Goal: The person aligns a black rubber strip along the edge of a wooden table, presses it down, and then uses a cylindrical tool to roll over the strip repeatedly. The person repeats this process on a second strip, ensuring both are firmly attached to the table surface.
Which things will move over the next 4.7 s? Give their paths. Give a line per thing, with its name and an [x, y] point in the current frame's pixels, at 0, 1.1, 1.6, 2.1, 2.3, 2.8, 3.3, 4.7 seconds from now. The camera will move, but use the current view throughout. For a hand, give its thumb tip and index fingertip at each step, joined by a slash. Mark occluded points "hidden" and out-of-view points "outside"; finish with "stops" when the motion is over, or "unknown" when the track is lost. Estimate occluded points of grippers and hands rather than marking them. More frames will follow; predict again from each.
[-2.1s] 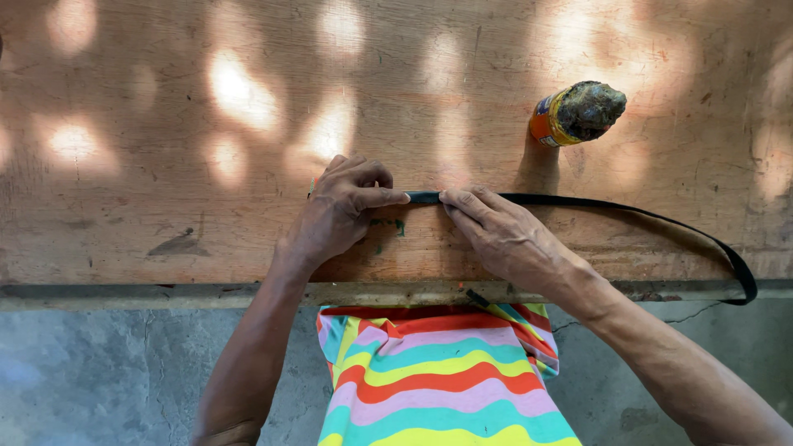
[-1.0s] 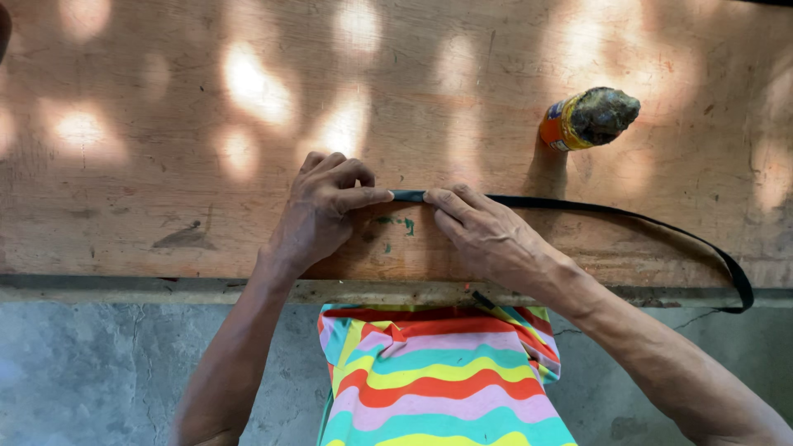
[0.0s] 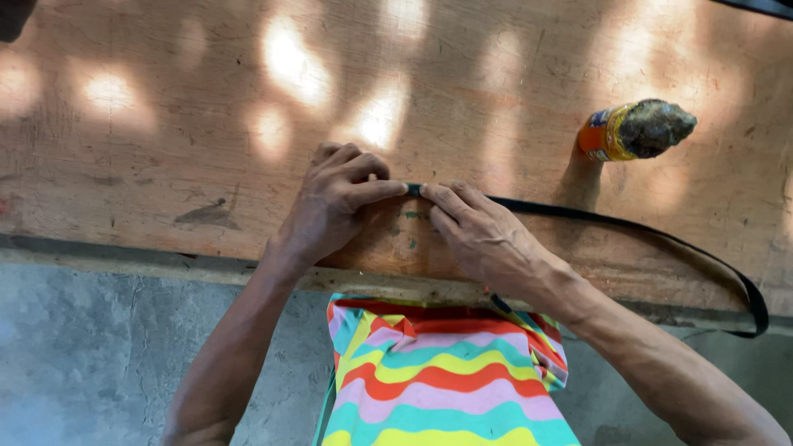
black rubber strip: [613, 223] [572, 229] [565, 228] [562, 229] [563, 227] [566, 229] [628, 228] [420, 227]
left hand: [390, 204]/[405, 194] [345, 201]/[365, 187] [341, 203]/[356, 190] [347, 180]/[344, 179] [348, 177]/[339, 177] [348, 177]/[337, 174] [358, 181]/[352, 177] [372, 242]/[358, 246]
right hand: [458, 243]/[436, 209] [407, 239]/[403, 216] [402, 237]/[385, 205] [392, 235]/[368, 185] [388, 235]/[368, 185] [390, 235]/[366, 188] [462, 226]/[455, 189] [694, 389]/[677, 386]

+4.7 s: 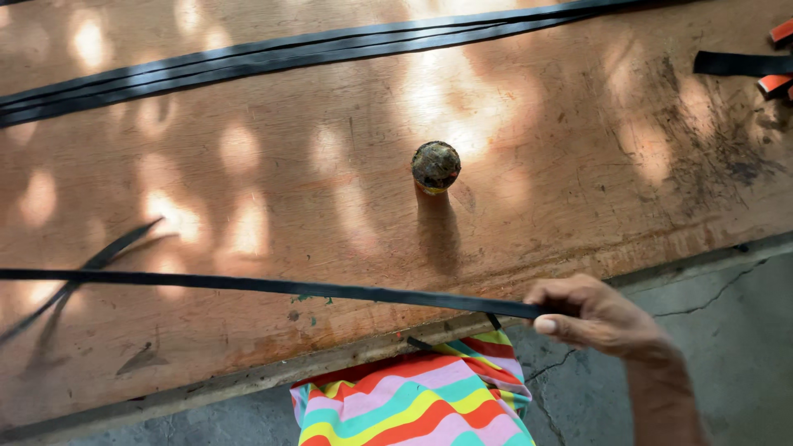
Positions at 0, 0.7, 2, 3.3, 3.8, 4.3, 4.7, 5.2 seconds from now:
black rubber strip: [248, 284] [483, 218] [493, 181] [475, 203] [452, 205] [447, 209] [467, 214] [418, 211]
orange and yellow bottle with crusted top: [435, 168] [435, 168] [352, 197] [272, 230] [332, 214] [328, 213] [242, 256] [321, 185]
left hand: [231, 309]/[224, 317] [463, 221]/[445, 226] [423, 279]/[418, 246] [415, 296]/[396, 258] [405, 289]/[371, 243] [401, 292]/[370, 249] [415, 295]/[409, 266] [251, 264]/[235, 260]
right hand: [543, 327]/[539, 330] [507, 231]/[504, 202] [322, 232]/[324, 170] [224, 255]/[225, 216] [292, 250]/[274, 201] [288, 255]/[268, 205] [226, 284]/[180, 250] [271, 229]/[266, 172]

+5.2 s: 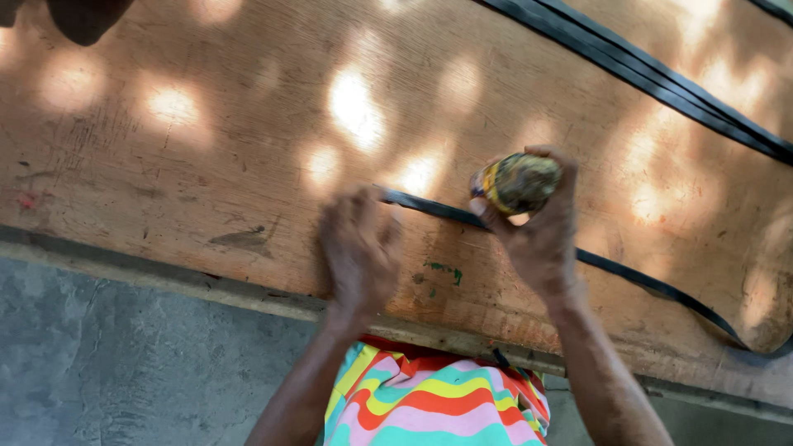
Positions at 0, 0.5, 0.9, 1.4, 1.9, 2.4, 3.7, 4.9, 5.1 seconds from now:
black rubber strip: [644, 281] [651, 282] [678, 298] [687, 319] [716, 331] [693, 328] [622, 304] [634, 321] [610, 311]
orange and yellow bottle with crusted top: [515, 185] [514, 237] [627, 257] [634, 288] [665, 302] [631, 301] [562, 281] [581, 300] [649, 329]
left hand: [401, 215]/[384, 201] [393, 197]/[378, 195] [396, 196]/[383, 189] [382, 197]/[370, 193] [503, 255]/[498, 238] [505, 261]/[503, 250] [440, 239]/[453, 229] [527, 285]/[527, 262] [510, 279]/[517, 270]
right hand: [474, 205]/[526, 157] [480, 244]/[527, 215] [582, 253]/[645, 230] [590, 291]/[651, 273] [620, 296]/[682, 287] [593, 296]/[649, 289] [531, 289]/[574, 269] [555, 307]/[604, 288] [611, 325]/[671, 325]

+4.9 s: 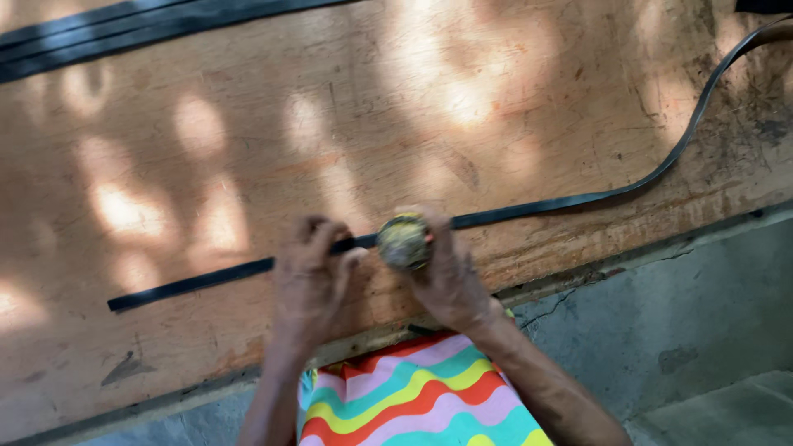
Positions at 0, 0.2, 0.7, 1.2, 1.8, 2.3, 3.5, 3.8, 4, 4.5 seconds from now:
black rubber strip: [496, 216] [477, 217] [361, 237] [353, 240] [354, 237] [340, 241] [352, 252] [281, 258] [220, 279] [207, 288]
orange and yellow bottle with crusted top: [405, 242] [535, 205] [515, 203] [480, 216] [414, 223] [386, 241] [604, 173] [500, 197] [362, 255] [652, 166]
left hand: [362, 255]/[345, 235] [354, 255]/[347, 247] [227, 268]/[226, 263] [316, 250]/[302, 247] [326, 243]/[313, 240] [322, 245]/[311, 236] [331, 262]/[320, 255] [283, 262]/[268, 247] [329, 257]/[314, 248] [309, 263]/[299, 257]
right hand: [387, 263]/[416, 215] [502, 224]/[549, 188] [482, 216]/[528, 184] [450, 235]/[487, 195] [393, 246]/[418, 205] [380, 251]/[403, 206] [561, 183]/[649, 147] [461, 208]/[512, 172] [355, 266]/[379, 220] [600, 182]/[712, 162]

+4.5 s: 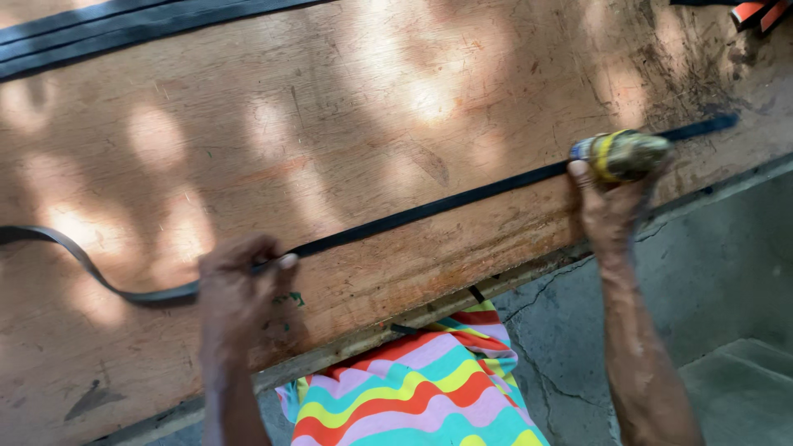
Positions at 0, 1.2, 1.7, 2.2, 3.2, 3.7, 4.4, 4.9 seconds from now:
black rubber strip: [186, 294] [104, 325] [50, 360] [111, 347] [126, 352] [116, 372] [123, 386] [137, 306]
orange and yellow bottle with crusted top: [619, 156] [465, 197] [441, 203] [562, 165] [380, 248] [661, 152] [571, 195] [571, 195]
left hand: [290, 265]/[280, 259] [221, 293]/[209, 282] [178, 302]/[156, 284] [332, 260]/[322, 250] [290, 277]/[288, 264] [264, 286]/[261, 273] [283, 308]/[278, 290] [158, 304]/[151, 288]
right hand: [572, 173]/[674, 149] [440, 220]/[467, 184] [411, 223]/[446, 184] [516, 177]/[578, 145] [369, 263]/[390, 217] [606, 174]/[706, 145] [520, 218]/[520, 197] [514, 269]/[514, 263]

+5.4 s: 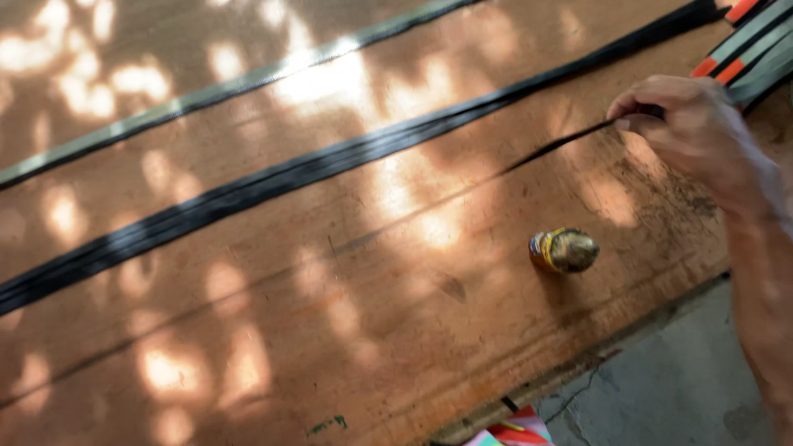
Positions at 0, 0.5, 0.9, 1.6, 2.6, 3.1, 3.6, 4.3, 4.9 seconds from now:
black rubber strip: [310, 260] [335, 176] [315, 171] stops
orange and yellow bottle with crusted top: [563, 251] [563, 251] [563, 251] [563, 251] [563, 251] [545, 214] [434, 216] stops
green and black strip with orange tip: [235, 88] [235, 88] [235, 88] [159, 95] [167, 405] [213, 398] [215, 390] [216, 376] [219, 382]
left hand: [81, 338]/[59, 322] [80, 282]/[51, 263] [107, 273]/[81, 243] [320, 229]/[311, 188] outside [367, 329]/[363, 311] [454, 313]/[445, 278] [465, 327]/[455, 298] [466, 327]/[458, 301]
right hand: [624, 126]/[618, 116] [651, 38]/[649, 30] outside [355, 52]/[351, 51] [402, 350]/[390, 304] [512, 232]/[558, 180] [425, 256]/[454, 185] [380, 281]/[383, 276] [382, 302]/[383, 297]

